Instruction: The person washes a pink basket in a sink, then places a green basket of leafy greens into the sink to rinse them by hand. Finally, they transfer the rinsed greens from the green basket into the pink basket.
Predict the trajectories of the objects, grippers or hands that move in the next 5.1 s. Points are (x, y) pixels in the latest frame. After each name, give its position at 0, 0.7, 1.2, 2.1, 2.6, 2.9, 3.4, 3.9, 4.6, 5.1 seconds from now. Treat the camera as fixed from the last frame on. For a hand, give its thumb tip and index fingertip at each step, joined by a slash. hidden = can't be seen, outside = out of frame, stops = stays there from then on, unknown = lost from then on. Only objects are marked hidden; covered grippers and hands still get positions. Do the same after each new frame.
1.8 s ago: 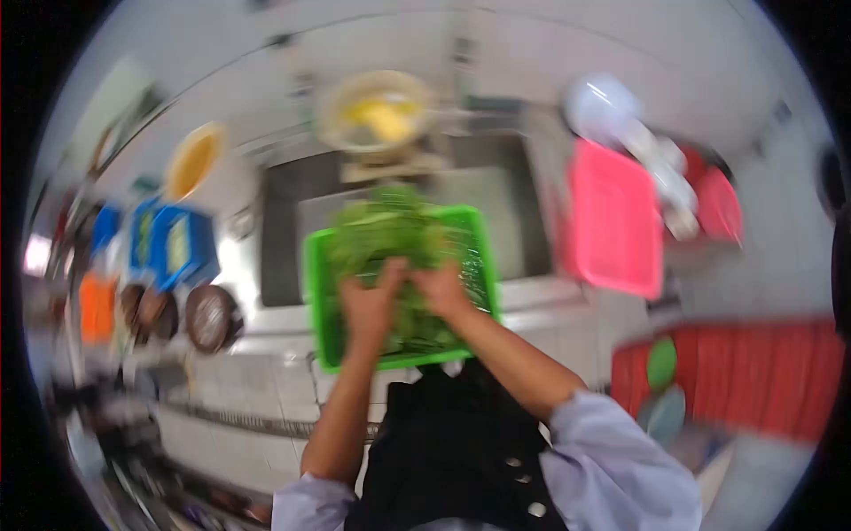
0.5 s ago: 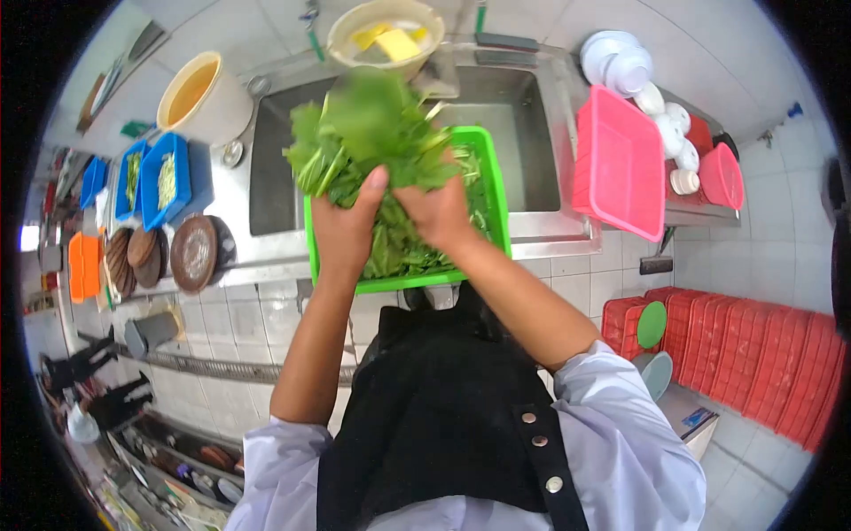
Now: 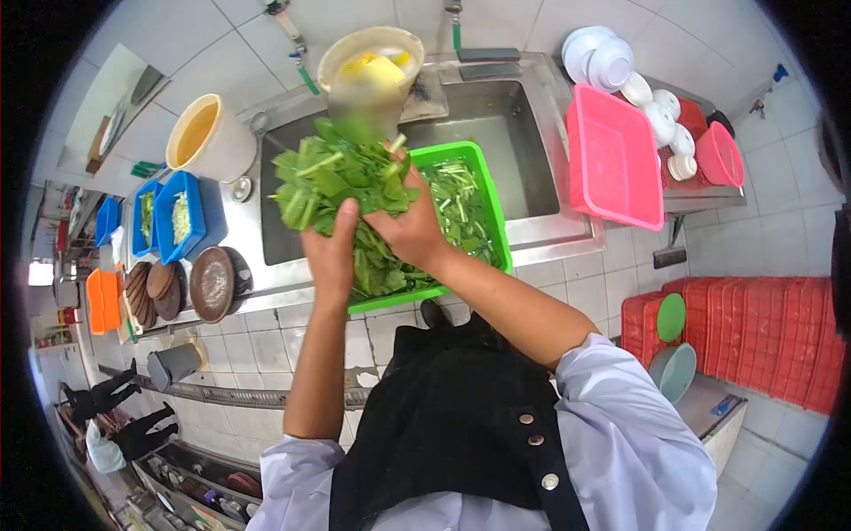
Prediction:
large bunch of leafy greens: (343, 179) (345, 192) (356, 197) (614, 166) (606, 169) (614, 165) (612, 176) (610, 174) stops
left hand: (347, 201)/(331, 185) (352, 215)/(330, 202) (368, 219)/(343, 208) (637, 155)/(606, 140) (624, 218)/(608, 216) (627, 217)/(616, 211) (592, 230)/(589, 228) (618, 230)/(615, 214) (428, 203)/(425, 207) (378, 207)/(336, 215)
right hand: (361, 204)/(356, 171) (369, 217)/(370, 177) (381, 221)/(381, 172) (630, 164)/(629, 159) (617, 159)/(616, 148) (619, 199)/(612, 190) (595, 182)/(588, 157) (611, 137)/(607, 122) (572, 179)/(564, 164) (382, 203)/(391, 175)

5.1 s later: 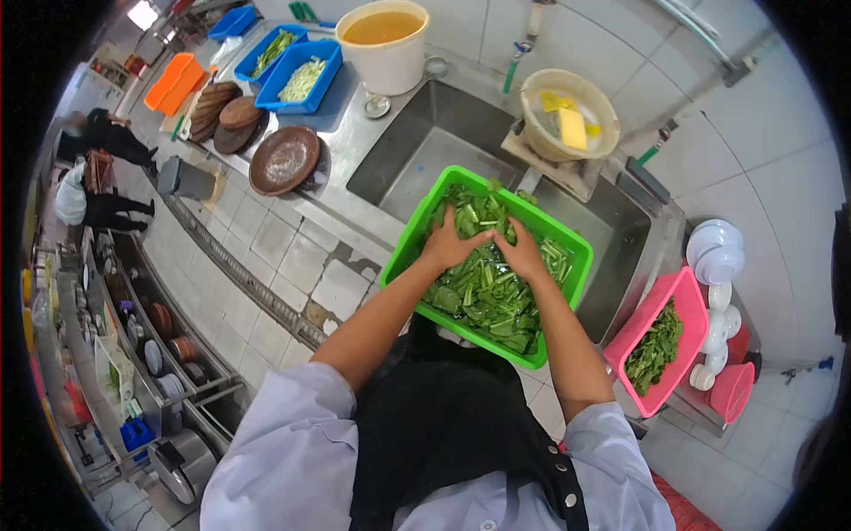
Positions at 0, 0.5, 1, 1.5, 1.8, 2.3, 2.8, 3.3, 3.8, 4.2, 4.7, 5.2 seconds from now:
large bunch of leafy greens: hidden hidden hidden (485, 278) (493, 286) (491, 285) (495, 281) (494, 267) (502, 261) (519, 235) (560, 223) (572, 212)
left hand: (486, 235)/(444, 206) (485, 271)/(481, 240) (491, 316)/(492, 287) (485, 271)/(463, 219) (497, 271)/(468, 230) (500, 280)/(472, 250) (502, 263)/(484, 243) (505, 246)/(486, 223) (517, 240)/(494, 210) (531, 223)/(501, 191) (599, 219)/(546, 164) (591, 219)/(566, 174)
right hand: (492, 234)/(513, 215) (503, 282)/(507, 268) (491, 277)/(498, 259) (497, 288)/(530, 253) (501, 278)/(535, 275) (505, 279)/(518, 282) (504, 266)/(525, 268) (517, 247)/(538, 247) (532, 241)/(550, 242) (542, 226)/(554, 218) (592, 214)/(584, 185) (588, 214)/(585, 185)

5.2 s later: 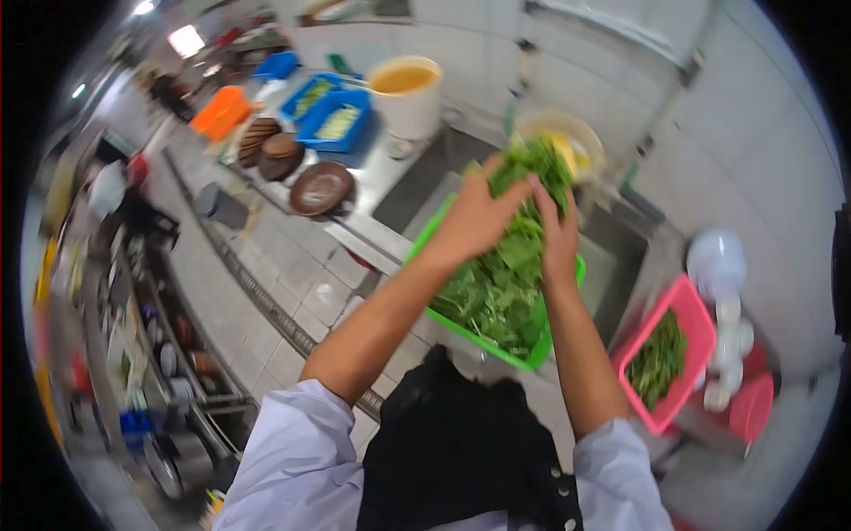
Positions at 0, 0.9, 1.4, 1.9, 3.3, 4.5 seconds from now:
large bunch of leafy greens: (528, 189) (513, 231) (508, 231) (504, 233) (690, 338) (671, 354)
left hand: (533, 181)/(520, 161) (499, 212)/(490, 192) (488, 215)/(478, 189) (494, 224)/(488, 206) (695, 330)/(691, 310) (647, 387)/(642, 373)
right hand: (541, 188)/(543, 174) (530, 226)/(545, 218) (528, 225)/(546, 216) (505, 229)/(534, 230) (706, 338)/(716, 330) (662, 356)/(679, 337)

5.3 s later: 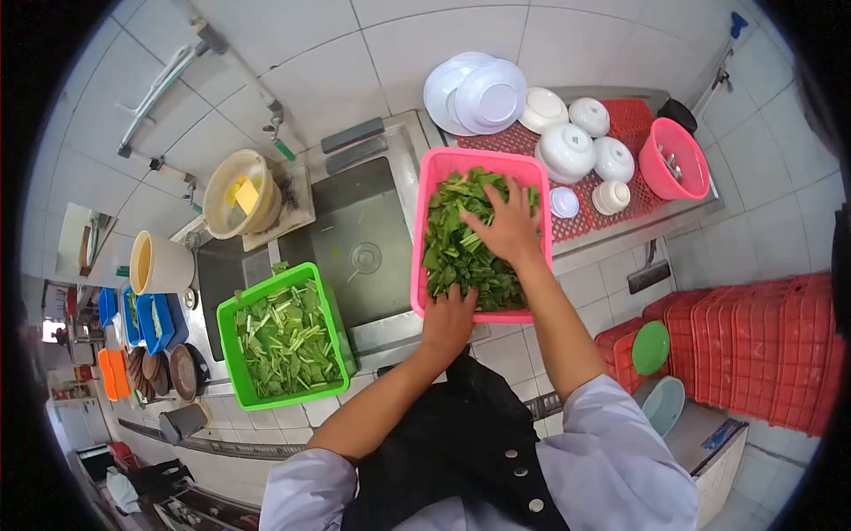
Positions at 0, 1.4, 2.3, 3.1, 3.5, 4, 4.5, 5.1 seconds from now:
large bunch of leafy greens: (479, 239) (460, 241) (460, 241) (460, 241) (468, 255) stops
single green leaf: (279, 267) (279, 267) (274, 270) (393, 217) hidden hidden hidden hidden
left hand: (466, 313)/(470, 291) (366, 292)/(356, 292) (230, 300)/(232, 289) (321, 288)/(334, 276) (461, 338)/(453, 299) (447, 348)/(449, 339) (279, 373)/(266, 362) (244, 305)/(243, 308)
right hand: (466, 216)/(485, 190) (441, 261)/(446, 256) (285, 265)/(297, 262) (408, 211)/(419, 208) (470, 255)/(478, 221) (422, 240)/(422, 216) (387, 285)/(383, 266) (271, 305)/(281, 294)

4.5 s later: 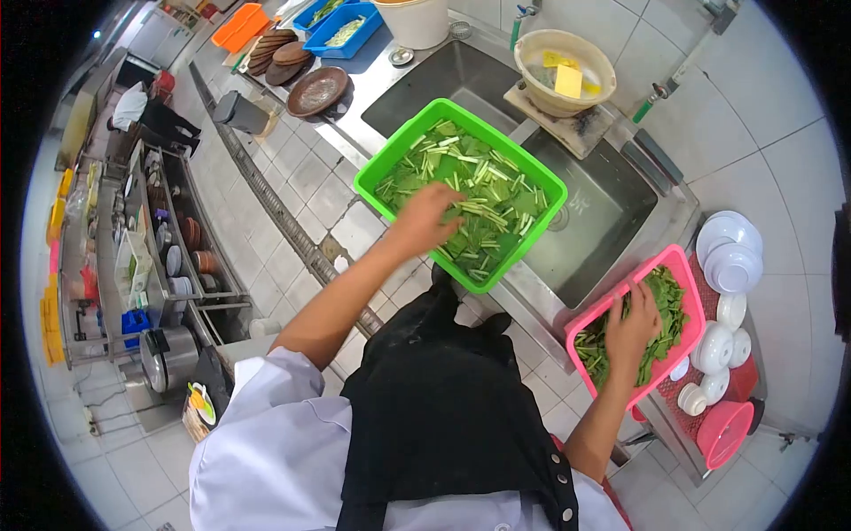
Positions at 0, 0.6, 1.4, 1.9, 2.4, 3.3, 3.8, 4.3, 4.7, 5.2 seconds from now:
handful of chopped leaves and stems: hidden (462, 201) (441, 221) (439, 223) (435, 221) (436, 190) (438, 191) (452, 200) (582, 284) (627, 347)
left hand: (459, 220)/(462, 199) (470, 129)/(454, 124) (435, 180)/(439, 150) (439, 193)/(434, 181) (448, 185)/(441, 181) (443, 153)/(453, 148) (448, 157)/(450, 155) (479, 173)/(486, 171) (614, 287)/(620, 269) (641, 347)/(673, 318)
right hand: (622, 296)/(632, 284) (494, 161)/(503, 163) (477, 197)/(498, 190) (454, 204)/(473, 211) (449, 189)/(459, 189) (431, 164)/(464, 155) (441, 166)/(464, 160) (467, 184)/(488, 172) (602, 293)/(618, 275) (647, 365)/(665, 356)

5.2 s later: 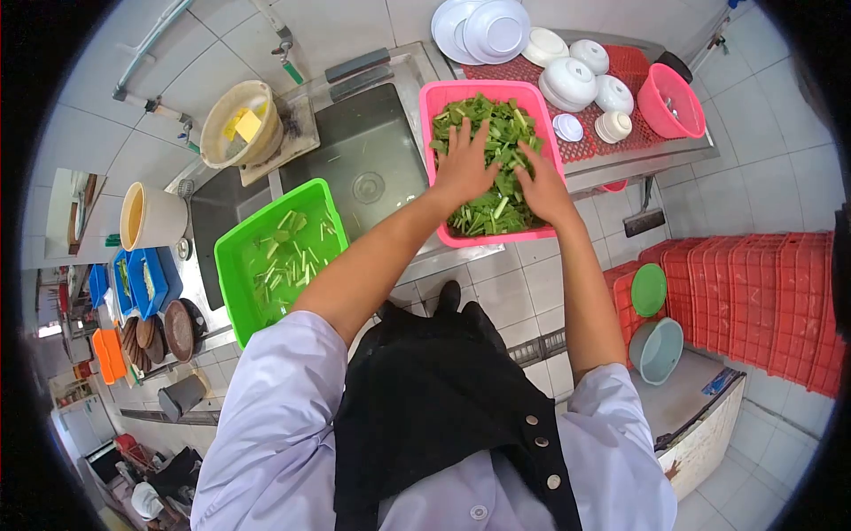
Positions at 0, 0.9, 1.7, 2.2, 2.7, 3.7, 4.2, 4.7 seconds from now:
handful of chopped leaves and stems: (500, 179) (492, 159) (494, 170) stops
small handful of green stems: (289, 259) (289, 259) (302, 287) (302, 304) (322, 292) (288, 297) (267, 275) (294, 259)
left hand: (495, 167)/(481, 120) (480, 219)/(490, 209) (265, 269)/(257, 273) (279, 279)/(286, 275) (286, 281)/(282, 276) (286, 277)/(277, 267) (264, 283)/(261, 269) (222, 277)/(219, 260)
right hand: (518, 169)/(522, 144) (510, 161)/(512, 151) (259, 246)/(268, 237) (275, 285)/(276, 276) (305, 262)/(317, 252) (276, 275)/(278, 276) (261, 255)/(260, 255) (280, 232)/(276, 244)

